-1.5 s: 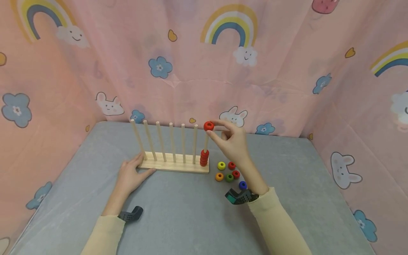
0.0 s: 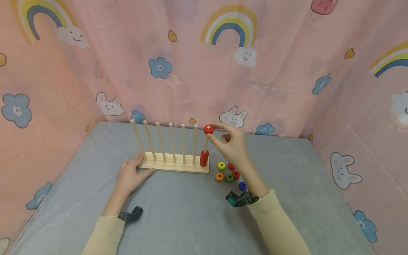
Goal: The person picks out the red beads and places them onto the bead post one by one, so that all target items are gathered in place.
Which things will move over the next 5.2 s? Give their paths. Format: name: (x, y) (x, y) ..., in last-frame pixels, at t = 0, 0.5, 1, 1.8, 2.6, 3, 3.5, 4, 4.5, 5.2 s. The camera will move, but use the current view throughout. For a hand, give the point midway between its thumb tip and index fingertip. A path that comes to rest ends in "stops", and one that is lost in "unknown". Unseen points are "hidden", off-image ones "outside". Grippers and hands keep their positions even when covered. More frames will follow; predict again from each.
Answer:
red wooden bead: (209, 130) (205, 150) stops
right hand: (214, 130) (214, 130) (214, 130) (235, 149) (248, 161) (245, 162) stops

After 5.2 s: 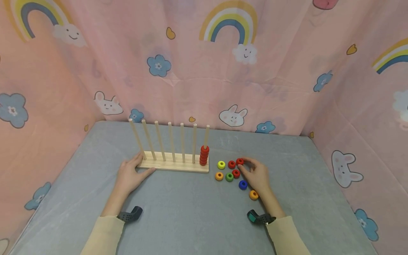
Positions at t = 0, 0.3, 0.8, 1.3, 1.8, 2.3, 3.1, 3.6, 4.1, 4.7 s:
red wooden bead: (240, 161) (244, 158) (245, 158) (244, 156) (243, 147) (243, 143) (225, 142) (214, 142) (215, 130) (214, 123)
right hand: (244, 162) (248, 158) (249, 158) (248, 156) (248, 147) (247, 143) (230, 142) (219, 142) (220, 131) (218, 124)

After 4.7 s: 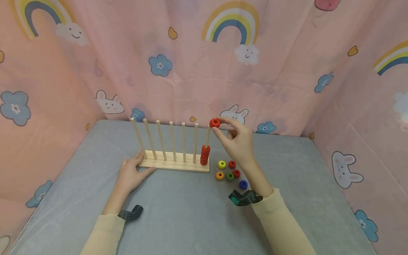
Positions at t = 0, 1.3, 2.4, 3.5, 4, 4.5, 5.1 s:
red wooden bead: (215, 123) (209, 128) (209, 127) (206, 145) stops
right hand: (220, 124) (214, 129) (214, 128) (220, 133) (233, 145) (248, 154) (250, 163)

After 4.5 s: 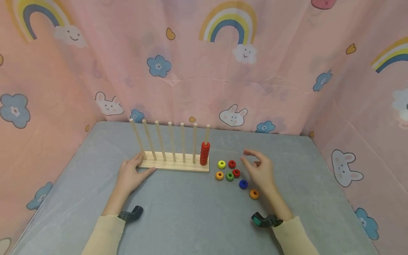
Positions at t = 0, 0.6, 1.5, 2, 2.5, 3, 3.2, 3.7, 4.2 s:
red wooden bead: (236, 173) (236, 173) (236, 173) (235, 172) (236, 173) (236, 173) (236, 172) (240, 168) (241, 166)
right hand: (247, 154) (250, 162) (243, 171) (241, 172) (241, 172) (241, 173) (242, 172) (245, 167) (245, 166)

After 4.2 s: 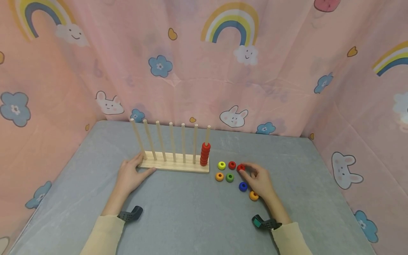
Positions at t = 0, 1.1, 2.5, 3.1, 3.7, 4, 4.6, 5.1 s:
red wooden bead: (241, 167) (245, 159) (233, 152) (223, 145) (216, 143) (216, 142) (215, 134) (216, 129)
right hand: (245, 167) (250, 159) (238, 152) (228, 145) (221, 144) (220, 142) (220, 135) (220, 129)

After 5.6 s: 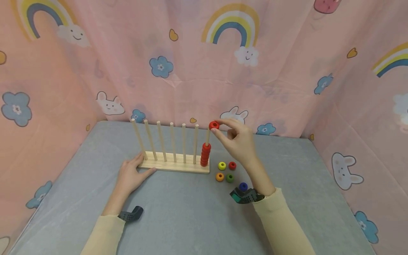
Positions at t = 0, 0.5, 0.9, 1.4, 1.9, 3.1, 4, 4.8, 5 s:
red wooden bead: (214, 125) (210, 125) (210, 127) (209, 129) (209, 128) (207, 142) stops
right hand: (219, 126) (215, 126) (214, 127) (214, 129) (214, 129) (219, 134) (240, 146) (250, 152) (250, 152)

